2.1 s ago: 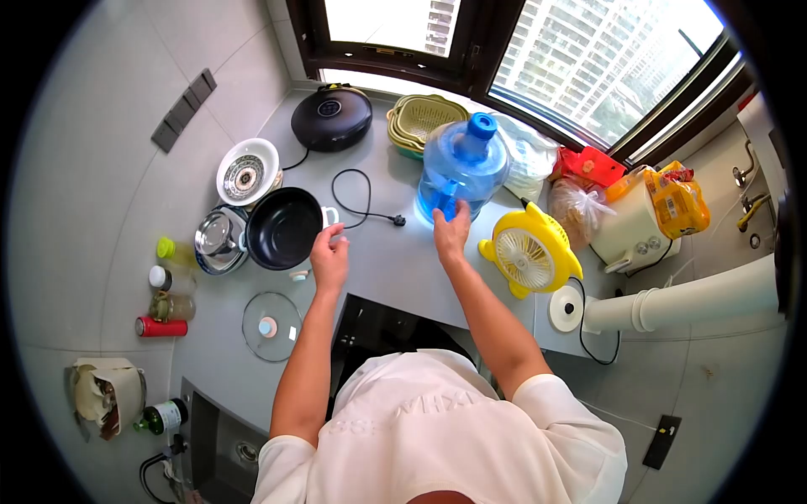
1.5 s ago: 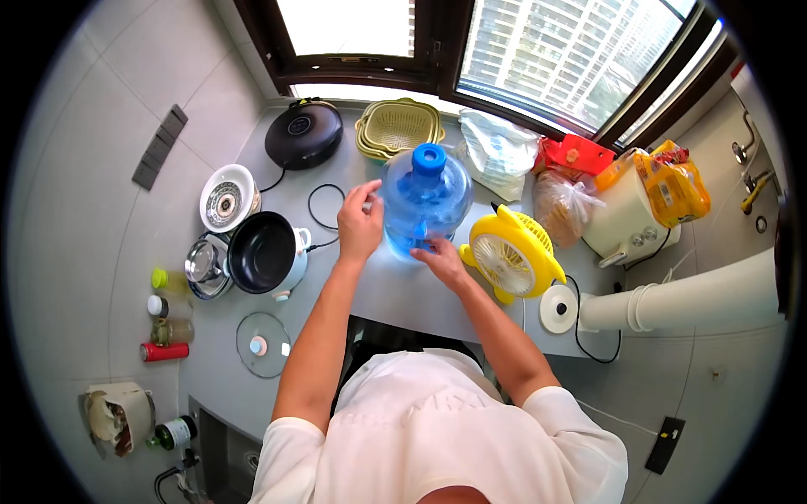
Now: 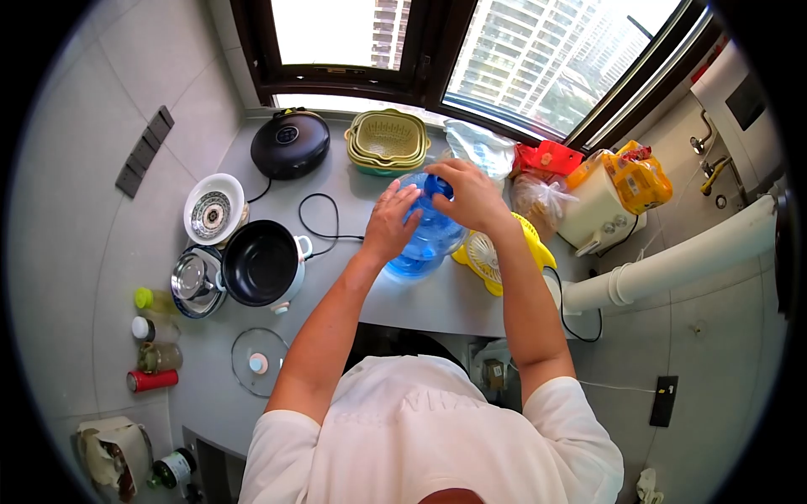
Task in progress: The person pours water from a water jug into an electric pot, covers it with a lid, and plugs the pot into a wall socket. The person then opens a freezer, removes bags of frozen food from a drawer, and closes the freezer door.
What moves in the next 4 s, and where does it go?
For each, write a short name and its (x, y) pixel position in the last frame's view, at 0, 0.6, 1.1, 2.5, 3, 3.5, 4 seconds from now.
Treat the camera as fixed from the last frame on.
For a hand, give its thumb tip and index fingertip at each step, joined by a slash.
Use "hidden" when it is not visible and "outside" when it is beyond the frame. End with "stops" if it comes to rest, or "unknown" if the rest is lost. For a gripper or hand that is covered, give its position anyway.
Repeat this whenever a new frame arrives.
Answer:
large blue water jug: (424, 233) (424, 234) (429, 233) (430, 223) (406, 232) (347, 287) (339, 311)
blue jug cap: (436, 186) (436, 185) (443, 180) (437, 282) hidden hidden hidden
right hand: (435, 194)/(439, 167) (433, 196)/(436, 165) (448, 196)/(436, 164) (449, 254)/(432, 243) (435, 248)/(416, 251) (372, 280)/(374, 283) (340, 295)/(358, 300)

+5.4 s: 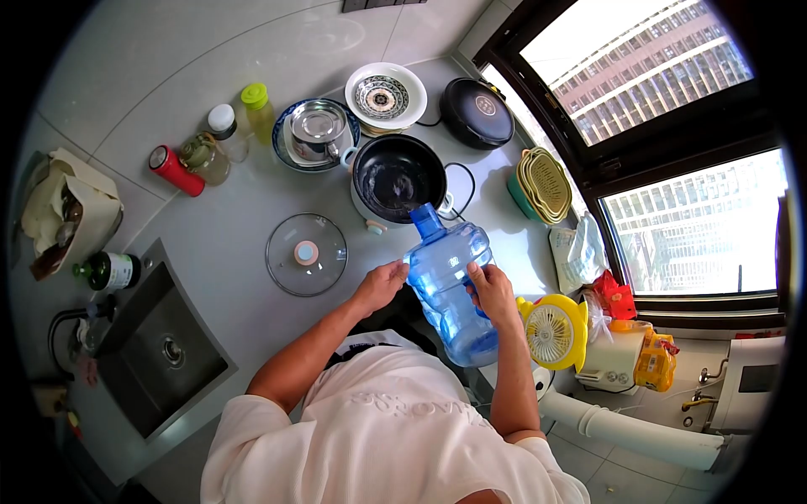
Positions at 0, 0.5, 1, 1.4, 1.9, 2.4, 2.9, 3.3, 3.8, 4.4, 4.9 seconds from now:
large blue water jug: (454, 286) (455, 285) (454, 285) (455, 286) (453, 287) (453, 286) (454, 287) (452, 285) (452, 282) (492, 247) (550, 252)
left hand: (409, 265)/(408, 273) (409, 265)/(409, 275) (408, 264)/(408, 274) (408, 265)/(410, 273) (408, 265)/(407, 277) (407, 264)/(404, 279) (408, 264)/(404, 279) (407, 264)/(403, 279) (406, 264)/(408, 269) (456, 235)/(449, 234) (542, 227)/(531, 224)

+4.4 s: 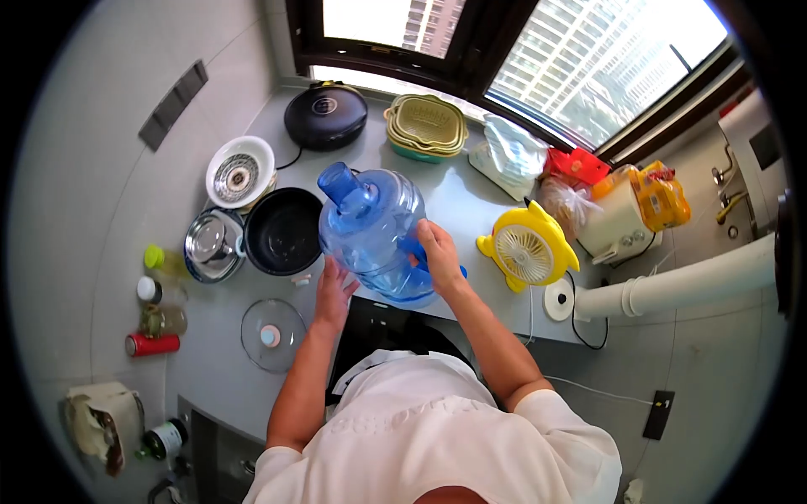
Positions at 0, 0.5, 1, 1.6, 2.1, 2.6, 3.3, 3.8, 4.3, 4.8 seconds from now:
large blue water jug: (377, 236) (453, 188) (473, 160) (469, 157) (469, 157) (476, 161) (490, 156) (490, 156) (475, 157) (463, 158)
blue jug cap: (463, 271) (463, 271) (463, 271) (458, 270) (495, 184) (496, 113) (499, 112) (499, 112) (490, 112) (489, 111)
left hand: (326, 257)/(340, 250) (415, 178)/(416, 178) (446, 141)/(443, 143) (435, 225)/(432, 225) (438, 203)/(440, 186) (463, 161)/(464, 136) (473, 144)/(474, 126) (478, 120)/(476, 120) (457, 152)/(455, 153) (441, 174)/(440, 175)
right hand: (419, 221)/(415, 242) (495, 200)/(480, 204) (509, 181)/(489, 171) (458, 276)/(461, 257) (492, 196)/(502, 171) (501, 123)/(492, 102) (517, 121)/(518, 120) (514, 145)/(513, 140) (502, 117)/(504, 94) (500, 119)/(507, 118)

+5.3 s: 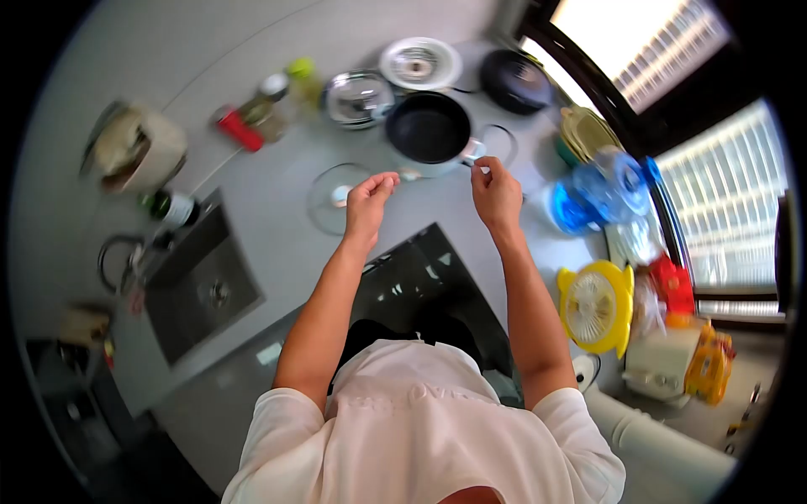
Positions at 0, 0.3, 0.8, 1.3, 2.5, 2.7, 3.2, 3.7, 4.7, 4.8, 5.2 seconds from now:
left hand: (392, 180)/(397, 177) (219, 262)/(224, 257) (164, 308)/(165, 303) (162, 298)/(165, 295) (198, 305)/(199, 304) (244, 352)/(244, 350) (359, 472)/(360, 469) (379, 444)/(390, 443) (371, 452)/(377, 459) (373, 455)/(387, 460) (382, 461)/(399, 461)
right hand: (476, 170)/(479, 167) (260, 230)/(262, 224) (167, 285)/(168, 281) (165, 279)/(165, 275) (217, 319)/(222, 312) (278, 382)/(281, 375) (352, 476)/(357, 474) (373, 463)/(376, 462) (371, 456)/(374, 454) (372, 457)/(374, 455) (381, 465)/(384, 465)

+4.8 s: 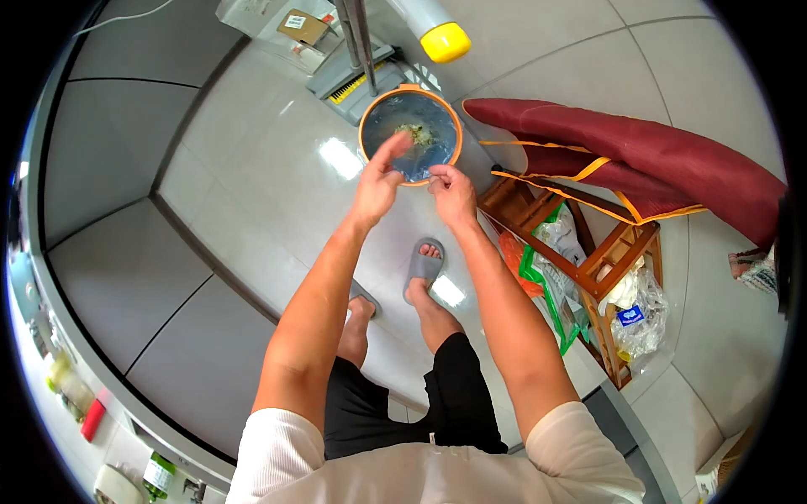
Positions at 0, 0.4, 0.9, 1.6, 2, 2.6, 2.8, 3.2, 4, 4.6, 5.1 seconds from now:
left hand: (397, 180)/(409, 140) (395, 154)/(399, 106) (400, 124)/(418, 97) (361, 110)/(393, 112) (376, 142)/(397, 124) (358, 146)/(386, 145) (368, 155)/(384, 167) (351, 147)/(368, 150) (381, 183)/(376, 171) (299, 248)/(300, 211) outside/(179, 497)
right hand: (433, 178)/(431, 171) (438, 153)/(438, 143) (433, 164)/(435, 147) (458, 158)/(459, 152) (431, 161)/(435, 149) (433, 143)/(433, 144) (444, 141)/(446, 142) (458, 141)/(460, 143) (442, 196)/(438, 183) (414, 219)/(409, 199) (170, 466)/(164, 457)

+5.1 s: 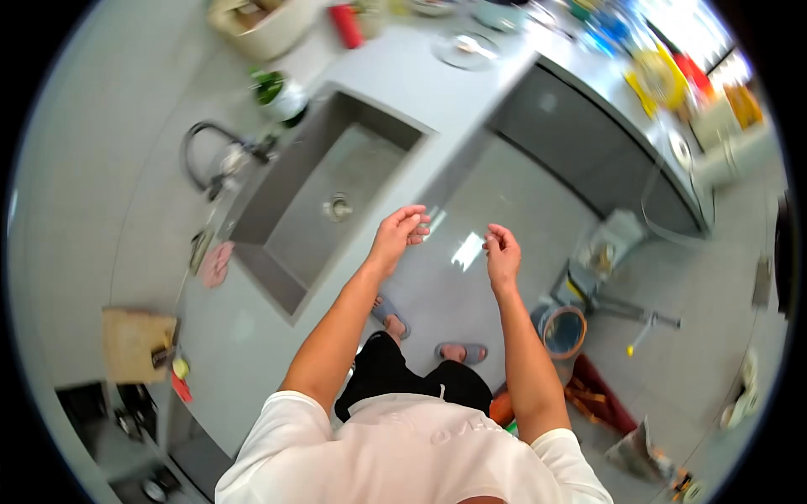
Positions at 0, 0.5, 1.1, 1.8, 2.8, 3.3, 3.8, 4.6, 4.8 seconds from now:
round glass pot lid: (467, 50) (467, 50) (467, 50) (467, 50) (467, 50) (467, 50) (465, 50) outside outside
dark faucet lever: (265, 149) (265, 149) (265, 149) (275, 133) (263, 147) stops
left hand: (417, 217)/(425, 209) (254, 211)/(261, 209) (260, 221)/(264, 220) (267, 205)/(270, 201) (352, 146)/(346, 138) (424, 79)/(422, 73) (425, 56)/(421, 53) (462, 18)/(458, 19) (470, 2)/(468, 4)
right hand: (490, 236)/(489, 228) (266, 178)/(266, 166) (244, 201)/(245, 200) (267, 142)/(278, 119) (398, 119)/(387, 110) (485, 67)/(481, 66) (470, 32)/(468, 29) outside outside

